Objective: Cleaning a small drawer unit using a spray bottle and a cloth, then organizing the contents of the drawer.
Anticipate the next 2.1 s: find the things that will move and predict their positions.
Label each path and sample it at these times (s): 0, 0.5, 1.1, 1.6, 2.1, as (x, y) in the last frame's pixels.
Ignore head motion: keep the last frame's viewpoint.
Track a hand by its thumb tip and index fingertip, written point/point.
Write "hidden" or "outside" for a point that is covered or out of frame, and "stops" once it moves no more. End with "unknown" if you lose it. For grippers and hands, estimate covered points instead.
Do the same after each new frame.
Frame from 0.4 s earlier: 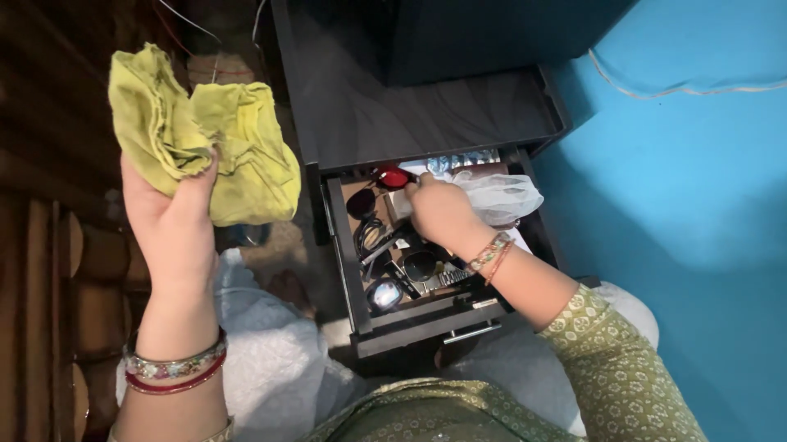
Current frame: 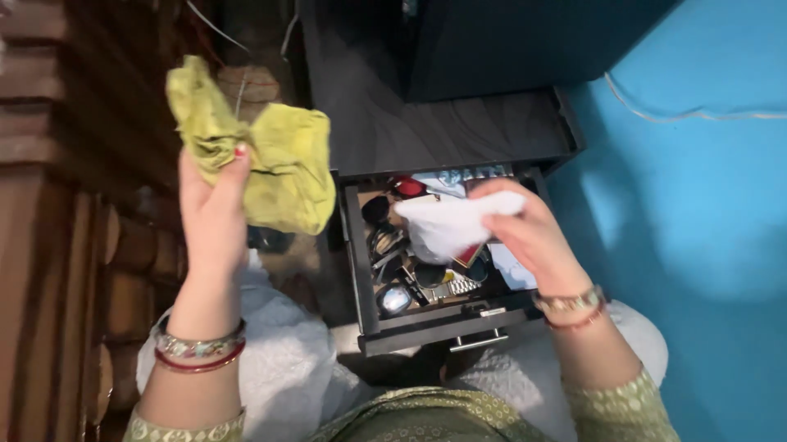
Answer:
yellow-green cloth: (256, 150) (165, 127) outside hidden hidden
white gauze bandage roll: (455, 222) (496, 205) (492, 196) (489, 179) (436, 211)
left hand: (241, 155)/(220, 125) (127, 137)/(154, 125) outside (75, 268)/(51, 250) (398, 235)/(366, 172)
right hand: (488, 219)/(478, 198) (518, 214)/(535, 205) (511, 205)/(526, 192) (523, 200)/(527, 179) (485, 232)/(469, 198)

